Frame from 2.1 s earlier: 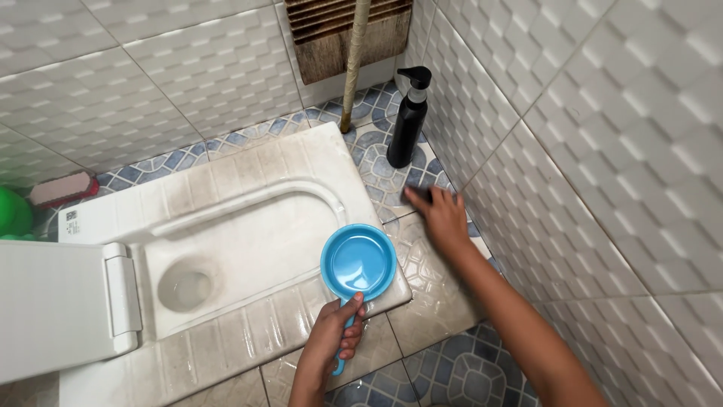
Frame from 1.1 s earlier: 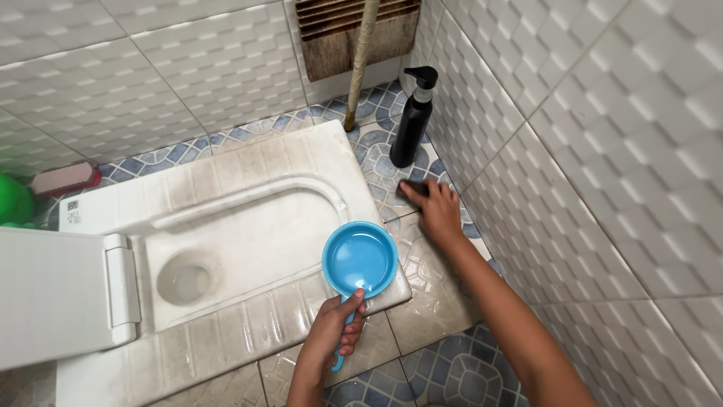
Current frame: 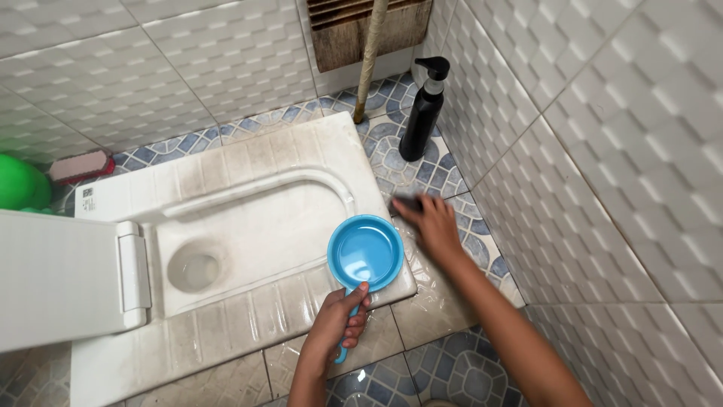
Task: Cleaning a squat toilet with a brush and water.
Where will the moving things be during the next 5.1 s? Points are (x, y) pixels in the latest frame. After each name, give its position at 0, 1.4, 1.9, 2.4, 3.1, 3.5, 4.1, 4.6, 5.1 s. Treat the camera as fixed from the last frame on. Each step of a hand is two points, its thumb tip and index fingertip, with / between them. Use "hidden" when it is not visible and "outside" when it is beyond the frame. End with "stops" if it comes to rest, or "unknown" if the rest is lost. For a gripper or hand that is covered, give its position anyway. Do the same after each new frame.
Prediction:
small black scrub brush: (407, 206) (458, 228) (449, 197) (425, 224) (440, 276) (411, 185) (445, 292) (390, 178) (450, 285)
right hand: (421, 225)/(392, 201) (464, 258)/(443, 219) (455, 223)/(436, 186) (438, 254)/(414, 218) (454, 301)/(428, 264) (426, 207)/(399, 181) (464, 328)/(432, 286) (401, 206)/(379, 175) (467, 316)/(438, 279)

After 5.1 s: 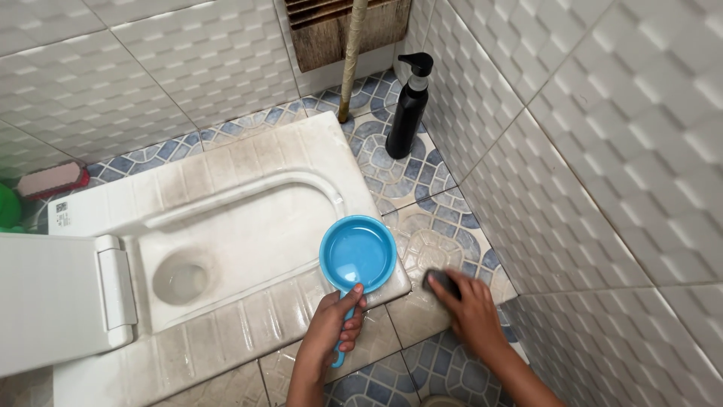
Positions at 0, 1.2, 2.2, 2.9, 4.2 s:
blue plastic water scoop: (357, 256) (357, 256) (341, 256) (323, 261) (297, 285)
small black scrub brush: (441, 283) (446, 197) (393, 258) (357, 217) (324, 156)
left hand: (358, 285)/(361, 306) (357, 285)/(358, 307) (352, 290)/(353, 304) (334, 293)/(336, 317) (308, 314)/(312, 337)
right hand: (459, 313)/(429, 277) (449, 214)/(439, 188) (393, 280)/(378, 252) (360, 247)/(348, 209) (338, 169)/(310, 153)

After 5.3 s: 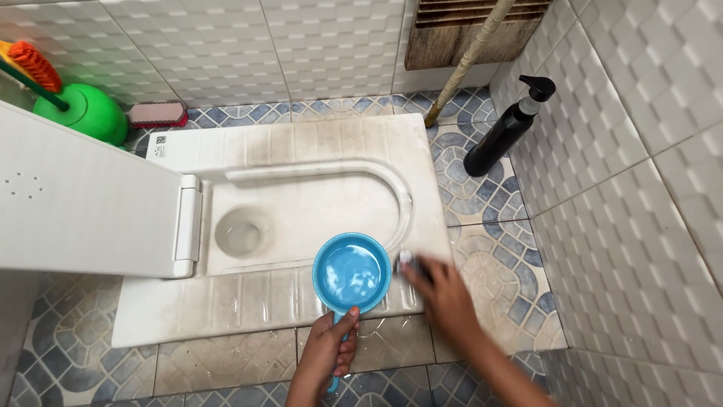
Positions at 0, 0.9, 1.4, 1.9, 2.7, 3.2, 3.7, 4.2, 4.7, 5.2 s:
blue plastic water scoop: (351, 275) (352, 275) (350, 276) (353, 275) (355, 275) (358, 276) (354, 275) (353, 274) (356, 277) (385, 199)
small black scrub brush: (413, 267) (433, 265) (432, 173) (446, 296) (441, 294) (442, 188) (447, 275) (432, 235) (440, 215) (437, 205)
left hand: (355, 309)/(355, 329) (355, 307)/(354, 328) (353, 310)/(351, 330) (356, 308)/(354, 329) (358, 308)/(355, 329) (360, 309)/(356, 329) (358, 308)/(355, 330) (356, 308)/(353, 328) (359, 310)/(354, 331) (386, 232)/(382, 249)
right hand: (433, 293)/(402, 265) (450, 292)/(422, 260) (439, 190)/(421, 164) (459, 330)/(437, 289) (456, 325)/(431, 287) (447, 207)/(432, 180) (461, 309)/(437, 266) (447, 264)/(420, 229) (449, 245)/(427, 210) (448, 194)/(433, 184)

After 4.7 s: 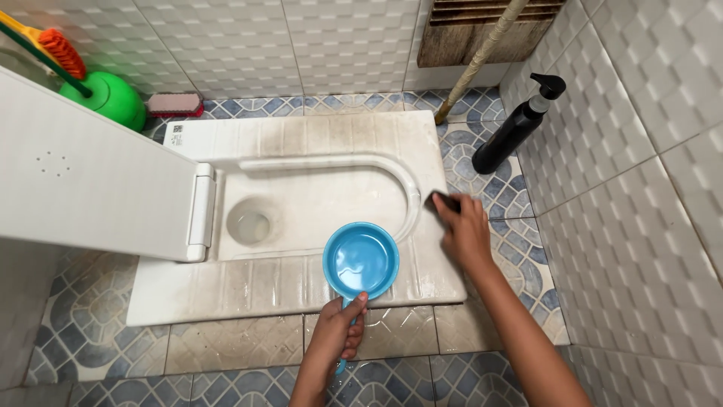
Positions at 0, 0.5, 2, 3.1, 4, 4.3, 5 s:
blue plastic water scoop: (361, 262) (391, 186) (350, 255) stops
small black scrub brush: (444, 203) (441, 195) (416, 269) (426, 182) (430, 181) (431, 222) (438, 174)
left hand: (365, 294)/(360, 314) (392, 218)/(387, 236) (345, 284)/(347, 305) stops
right hand: (453, 232)/(431, 198) (452, 183)/(437, 174) (437, 304)/(404, 268) (440, 206)/(412, 176) (440, 201)/(417, 175) (442, 247)/(416, 216) (441, 190)/(428, 168)

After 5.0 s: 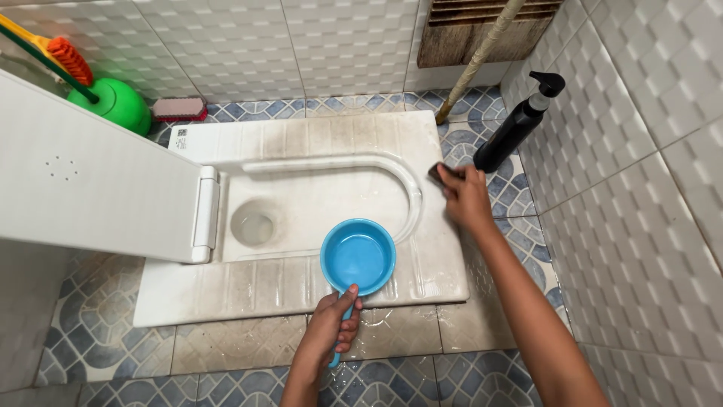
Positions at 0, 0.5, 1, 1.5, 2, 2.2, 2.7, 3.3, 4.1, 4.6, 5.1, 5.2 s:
blue plastic water scoop: (358, 259) (358, 259) (357, 257) (356, 260) (358, 259) (357, 258) (357, 258) (360, 257) (362, 254) (337, 248) (236, 289) (227, 285)
small black scrub brush: (445, 175) (438, 261) (440, 222) (430, 196) (429, 287) (443, 238) (439, 244) (431, 181) (441, 168) (408, 272) (427, 258) (401, 275)
left hand: (353, 286)/(356, 308) (355, 285)/(357, 307) (353, 285)/(356, 306) (353, 287)/(356, 309) (354, 286)/(357, 307) (354, 286)/(356, 308) (353, 286)/(355, 308) (356, 284)/(358, 306) (358, 279)/(359, 302) (336, 278)/(337, 299) (226, 316)/(220, 338) (221, 316)/(216, 340)
right hand: (448, 191)/(436, 169) (454, 289)/(424, 255) (449, 252)/(427, 217) (442, 217)/(417, 189) (448, 313)/(420, 278) (456, 266)/(430, 233) (452, 271)/(426, 240) (440, 203)/(419, 178) (452, 193)/(426, 162) (430, 302)/(399, 262) (450, 275)/(406, 252) (427, 289)/(380, 271)

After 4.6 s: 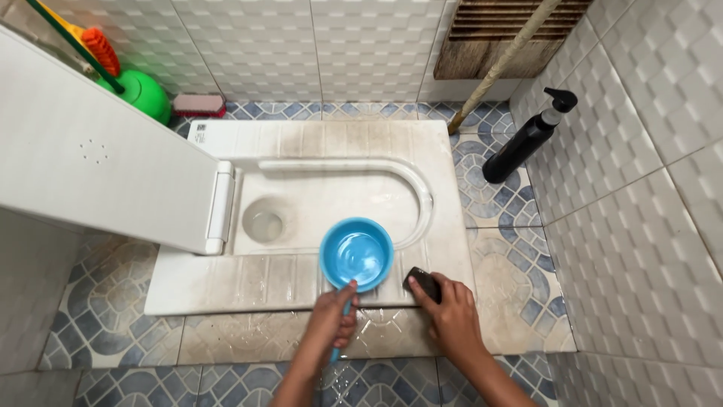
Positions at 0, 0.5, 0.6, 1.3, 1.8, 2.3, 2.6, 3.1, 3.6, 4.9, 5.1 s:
blue plastic water scoop: (356, 256) (257, 288) (250, 285) (242, 291) (238, 286) (231, 280) (242, 283) (242, 284) (239, 282) (256, 281) (255, 283)
small black scrub brush: (423, 284) (440, 272) (415, 287) (405, 287) (330, 282) (392, 277) (419, 275) (300, 278) (445, 274) (401, 280) (317, 277)
left hand: (354, 284)/(353, 305) (247, 313)/(238, 335) (241, 314)/(234, 337) (230, 317)/(231, 340) (228, 312)/(231, 336) (224, 304)/(219, 330) (230, 307)/(225, 333) (230, 307)/(228, 334) (227, 304)/(226, 330) (240, 302)/(231, 326) (239, 302)/(229, 327)
right hand: (442, 315)/(414, 273) (462, 291)/(420, 265) (439, 303)/(395, 281) (421, 305)/(389, 287) (348, 299)/(313, 282) (393, 301)/(377, 274) (419, 299)/(409, 266) (303, 297)/(292, 273) (462, 295)/(434, 270) (400, 303)/(391, 269) (326, 293)/(302, 269)

